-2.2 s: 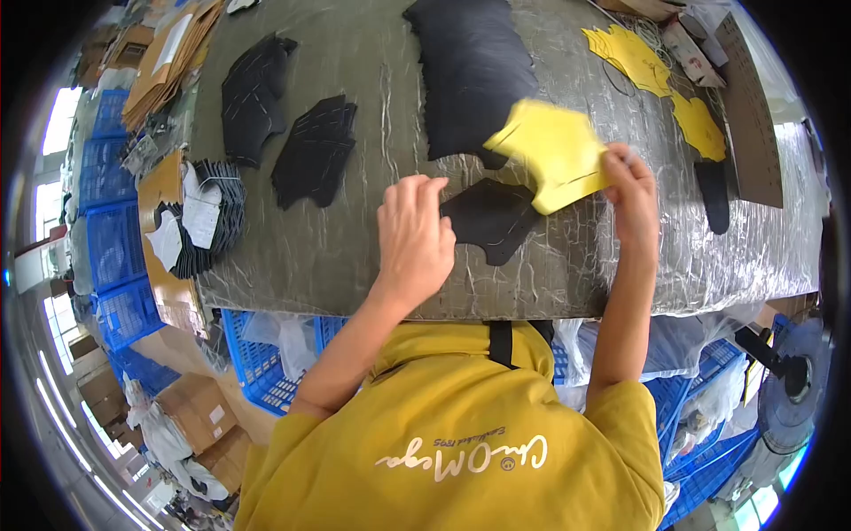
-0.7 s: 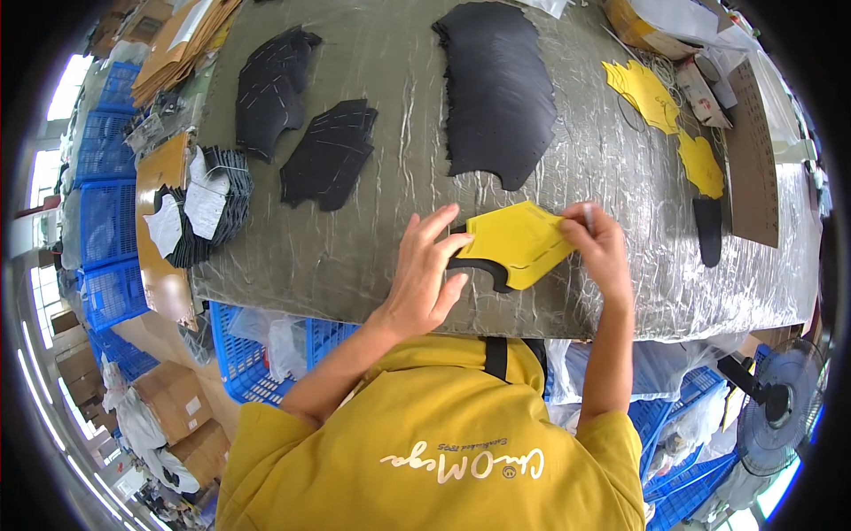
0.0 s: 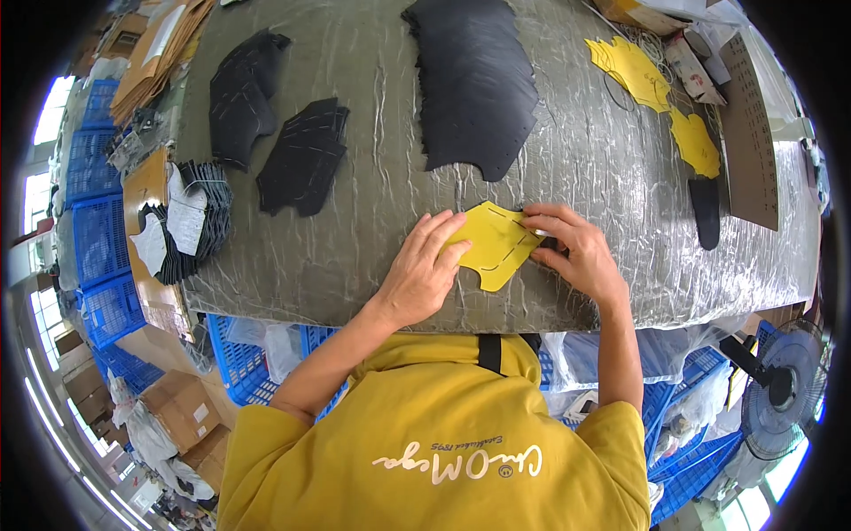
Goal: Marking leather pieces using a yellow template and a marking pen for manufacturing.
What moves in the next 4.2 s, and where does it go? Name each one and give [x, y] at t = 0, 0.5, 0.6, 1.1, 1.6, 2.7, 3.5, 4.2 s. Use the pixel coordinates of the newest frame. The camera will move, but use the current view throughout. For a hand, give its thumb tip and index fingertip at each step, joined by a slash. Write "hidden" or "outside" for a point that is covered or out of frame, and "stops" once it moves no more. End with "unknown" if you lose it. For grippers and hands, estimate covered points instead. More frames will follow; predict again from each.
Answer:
yellow slotted template: [493, 243] [486, 233] [485, 232] [480, 231] [483, 227] [460, 224] [479, 228] [484, 228]
white marking pen: [537, 231] [539, 223] [539, 222] [538, 225] [545, 196] [465, 211] [529, 202] [539, 258]
left hand: [452, 267]/[467, 244] [438, 249]/[470, 238] [438, 249]/[474, 240] [464, 276]/[478, 240] [472, 271]/[486, 239] [481, 273]/[486, 243] [465, 268]/[485, 240] [454, 263]/[482, 239]
right hand: [538, 256]/[528, 222] [535, 242]/[524, 213] [535, 243]/[522, 215] [536, 243]/[524, 217] [525, 194]/[521, 189] [456, 209]/[460, 210] [525, 196]/[524, 199] [534, 251]/[535, 254]

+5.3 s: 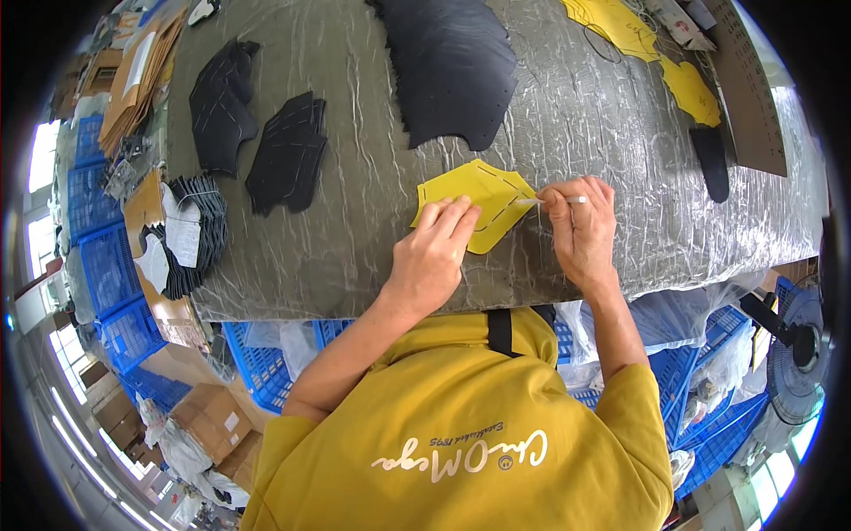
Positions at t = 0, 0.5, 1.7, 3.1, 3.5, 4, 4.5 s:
yellow slotted template: [479, 199] [479, 201] [598, 104] [490, 214] [492, 210] [497, 202] [498, 201]
white marking pen: [553, 200] [526, 168] [624, 156] [536, 199] [539, 190] [542, 178] [543, 181]
black leather piece: hidden hidden [299, 153] [284, 180] stops
left hand: [450, 237]/[474, 210] [452, 239]/[475, 211] [305, 169]/[285, 143] [450, 243]/[464, 205] [450, 234]/[469, 203] [451, 226]/[478, 200] [452, 222]/[486, 205]
right hand: [546, 194]/[546, 196] [530, 176]/[532, 167] [627, 125]/[621, 118] [540, 224]/[526, 191] [547, 213]/[527, 183] [548, 201]/[527, 175] [546, 204]/[526, 177]

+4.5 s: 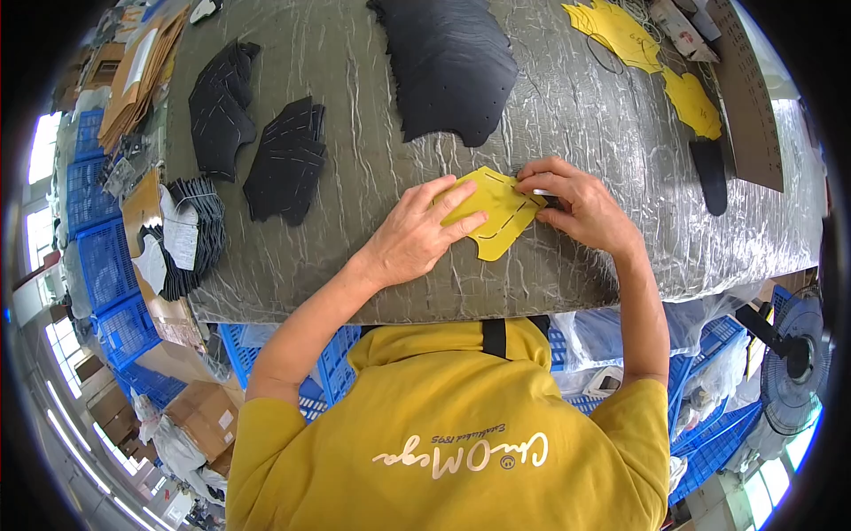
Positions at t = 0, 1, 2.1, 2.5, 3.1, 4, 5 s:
yellow slotted template: [495, 211] [488, 205] [467, 206] [485, 206] [481, 206] [486, 206] [488, 206]
white marking pen: [540, 192] [521, 167] [461, 186] [528, 173] [526, 179] [575, 213] [544, 224]
left hand: [448, 231]/[483, 215] [479, 252]/[489, 217] [488, 251]/[492, 219] [480, 247]/[492, 218] [469, 246]/[491, 215] [464, 245]/[489, 215] [458, 244]/[489, 215]
right hand: [543, 215]/[523, 188] [507, 170]/[505, 165] [453, 187]/[457, 186] [517, 169]/[520, 171] [522, 174]/[523, 174] [567, 207]/[568, 208] [538, 218]/[541, 219]

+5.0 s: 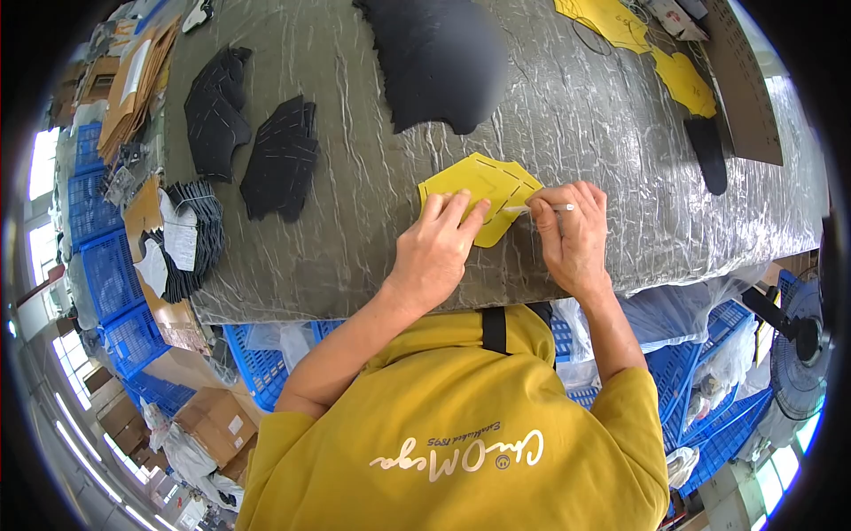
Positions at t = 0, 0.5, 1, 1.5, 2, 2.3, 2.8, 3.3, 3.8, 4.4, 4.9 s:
yellow slotted template: [483, 194] [481, 194] [482, 194] [482, 201] [479, 200] [476, 206] [640, 66] [639, 69] [655, 81] [645, 68] [632, 83]
white marking pen: [540, 208] [557, 190] [544, 153] [570, 128] [547, 177] [548, 182] [637, 134] [645, 136] [651, 143] [644, 133] [640, 145]
black leather piece: hidden hidden hidden [508, 165] [508, 165] [498, 169] [484, 201] [292, 197] [276, 185] stops
left hand: [454, 233]/[484, 203] [453, 233]/[485, 203] [455, 233]/[484, 202] [421, 197]/[429, 154] [426, 227]/[432, 169] [425, 226]/[428, 169] [433, 196]/[440, 167] [253, 211]/[258, 185] [595, 388]/[615, 361] [630, 438]/[666, 416] [211, 352]/[198, 297]
right hand: [533, 202]/[536, 203] [549, 184]/[552, 185] [537, 160]/[541, 154] [551, 142]/[552, 139] [539, 191]/[549, 187] [537, 199]/[542, 193] [640, 109]/[633, 94] [649, 115]/[640, 99] [662, 122]/[651, 107] [659, 118]/[650, 102] [645, 120]/[635, 102]

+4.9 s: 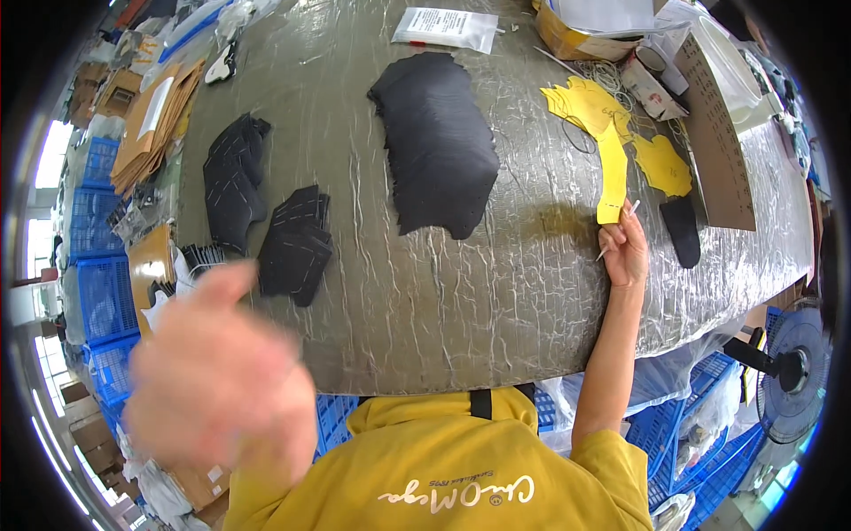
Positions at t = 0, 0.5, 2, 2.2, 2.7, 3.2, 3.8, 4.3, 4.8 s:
yellow slotted template: [612, 173] [613, 163] [618, 164] [550, 220] [466, 294] [464, 292] stops
white marking pen: [617, 231] [618, 223] [619, 228] [602, 237] [515, 272] [507, 275] [502, 274] [504, 273] [498, 252]
black leather piece: [443, 202] [443, 202] [463, 255] [458, 298] hidden hidden hidden hidden hidden
left hand: [301, 442]/[291, 408] outside/[206, 507] [457, 279]/[476, 244] [432, 322]/[440, 284] [433, 322]/[442, 295] [426, 321]/[438, 294] [421, 320]/[449, 307] [440, 339]/[452, 309] [451, 337]/[451, 308]
right hand: [622, 207]/[613, 190] [626, 207]/[619, 189] [622, 207]/[615, 188] [589, 235]/[580, 222] [510, 290]/[504, 270] [508, 290]/[496, 271] [509, 290]/[492, 272] [509, 293]/[490, 275] [485, 259]/[485, 256]

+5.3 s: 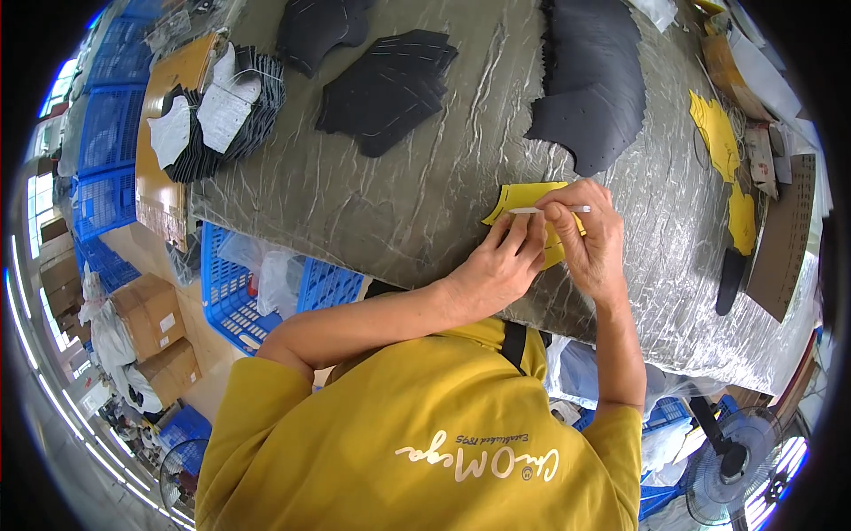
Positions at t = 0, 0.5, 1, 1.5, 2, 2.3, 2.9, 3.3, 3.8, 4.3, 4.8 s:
yellow slotted template: [532, 212] [528, 212] [528, 215] [530, 214] [545, 219] stops
white marking pen: [549, 210] [537, 211] [545, 192] [547, 184] [608, 208] [600, 209] [600, 266] [567, 265] [596, 256] [616, 246] [603, 210]
left hand: [526, 268]/[530, 240] [527, 270]/[537, 239] [527, 270]/[528, 242] [522, 262]/[531, 234] [515, 258]/[534, 230] [514, 255]/[534, 229] [509, 247]/[538, 228] stops
right hand: [543, 209]/[546, 209] [531, 211]/[534, 210] [535, 191]/[543, 194] [542, 181]/[545, 182] [609, 202]/[604, 203] [601, 205]/[599, 206] [601, 258]/[601, 260] [565, 260]/[568, 260] [597, 248]/[597, 251] [617, 236]/[615, 238] [594, 213]/[599, 205]

